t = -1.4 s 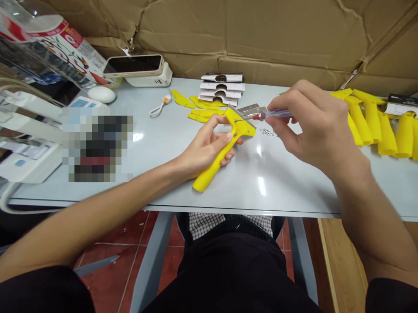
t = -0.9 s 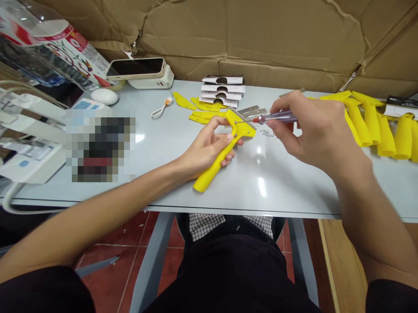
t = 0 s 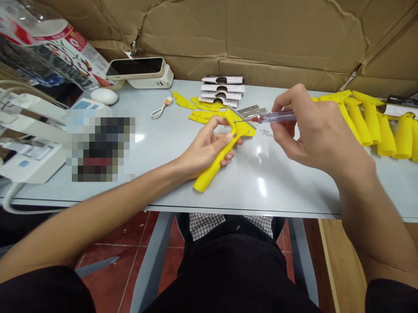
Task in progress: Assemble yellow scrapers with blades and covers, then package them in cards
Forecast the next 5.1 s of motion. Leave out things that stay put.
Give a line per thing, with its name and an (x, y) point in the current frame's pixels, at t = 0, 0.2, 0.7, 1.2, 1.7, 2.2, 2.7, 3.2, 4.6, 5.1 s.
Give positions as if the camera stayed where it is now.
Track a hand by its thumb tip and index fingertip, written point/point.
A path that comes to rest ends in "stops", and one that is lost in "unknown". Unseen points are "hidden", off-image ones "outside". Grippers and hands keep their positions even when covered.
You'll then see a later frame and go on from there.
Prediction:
right hand: (278, 127)/(268, 113) (272, 123)/(270, 116) (274, 123)/(271, 118) (270, 122)/(271, 116) (272, 123)/(269, 116) (270, 124)/(266, 113) (273, 127)/(266, 112) stops

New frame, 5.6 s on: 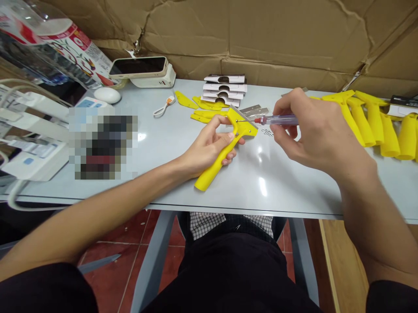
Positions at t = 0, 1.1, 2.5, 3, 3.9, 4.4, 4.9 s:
clear-handled screwdriver: (272, 120) (270, 120) (270, 133) (293, 108) (297, 114) (291, 117) (289, 117)
left hand: (242, 134)/(231, 125) (242, 134)/(231, 126) (243, 136)/(232, 127) (240, 132)/(238, 130) (241, 124)/(231, 132) stops
right hand: (276, 129)/(270, 117) (272, 127)/(264, 117) (269, 136)/(258, 133) (297, 116)/(290, 114) (296, 115)/(299, 110) (292, 119)/(288, 117) (288, 118)/(287, 113)

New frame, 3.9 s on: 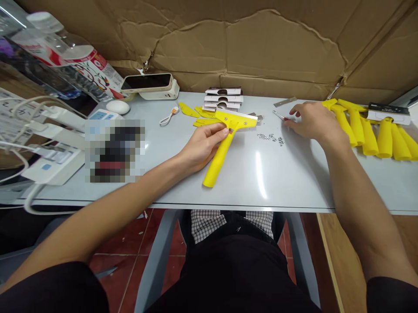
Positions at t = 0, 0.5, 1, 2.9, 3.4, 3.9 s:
yellow scraper with blade: (223, 148) (227, 148) (229, 149) (242, 141) stops
clear-handled screwdriver: (287, 120) (282, 123) (281, 123) (282, 131) stops
black and white packaging card: (223, 91) (223, 91) (223, 91) hidden (223, 86) (217, 65)
right hand: (287, 121)/(290, 116) (284, 125)/(280, 123) (280, 124)/(280, 120) (230, 152)/(241, 141) stops

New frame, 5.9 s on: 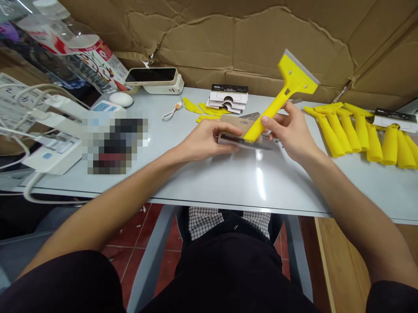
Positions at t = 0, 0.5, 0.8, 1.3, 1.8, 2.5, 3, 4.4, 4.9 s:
yellow scraper with blade: (278, 103) (279, 106) (276, 109) (268, 120) (249, 131) (225, 153) (233, 150) (242, 168) (241, 166)
black and white packaging card: (247, 143) (248, 136) (247, 137) (244, 136) (246, 139) (237, 128) (229, 114) (247, 138) (242, 139)
left hand: (242, 151)/(244, 136) (247, 146)/(245, 134) (247, 147)/(244, 129) (248, 146)/(240, 128) (249, 145)/(242, 126) (242, 131)/(231, 117) (235, 118)/(220, 107) (236, 137)/(241, 127) (220, 167)/(220, 149)
right hand: (257, 117)/(268, 112) (255, 115)/(264, 118) (254, 118)/(263, 118) (251, 118)/(261, 120) (267, 109)/(279, 102) (250, 122)/(249, 122) (229, 160)/(239, 126) (268, 159)/(256, 153) (260, 174)/(262, 152)

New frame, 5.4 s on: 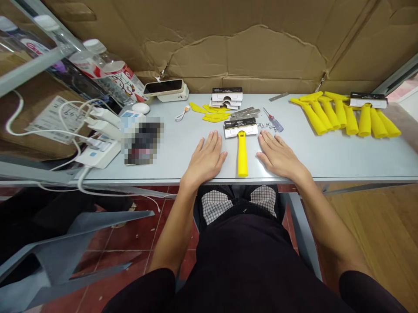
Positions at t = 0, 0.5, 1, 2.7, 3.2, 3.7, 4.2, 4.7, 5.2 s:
yellow scraper with blade: (242, 149) (242, 149) (243, 159) hidden hidden (364, 111) stops
black and white packaging card: (240, 127) (240, 127) (239, 127) hidden hidden (373, 96) stops
yellow scraper handle without blade: (312, 116) (312, 116) (312, 116) (312, 116) (312, 116) (312, 116) (309, 113) (294, 123) (246, 145)
left hand: (226, 153)/(224, 136) (225, 153)/(223, 137) (226, 153)/(222, 138) (225, 153)/(219, 139) (224, 153)/(218, 139) (225, 154)/(220, 139) (225, 154)/(221, 140) (223, 152)/(224, 142) (337, 167)/(336, 173)
right hand: (258, 153)/(259, 137) (255, 141)/(256, 139) (232, 138)/(239, 134) unknown

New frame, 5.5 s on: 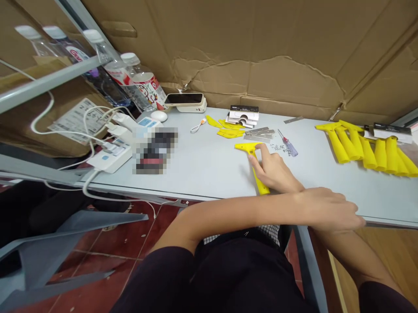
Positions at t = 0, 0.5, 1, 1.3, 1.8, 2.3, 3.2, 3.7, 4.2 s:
left hand: (346, 224)/(345, 228) (346, 215)/(330, 219) (248, 172)/(256, 163) (248, 161)/(256, 153) (204, 123)/(210, 122) (208, 124)/(211, 124) (247, 150)/(245, 142) (246, 150)/(244, 147) (247, 145)/(247, 140)
right hand: (248, 155)/(253, 149) (263, 154)/(262, 148) (318, 125)/(309, 126) (312, 123)/(301, 126) (311, 121)/(297, 127) (300, 127)/(293, 130) (278, 134)/(277, 135) (283, 145)/(282, 137) (284, 133)/(282, 132)

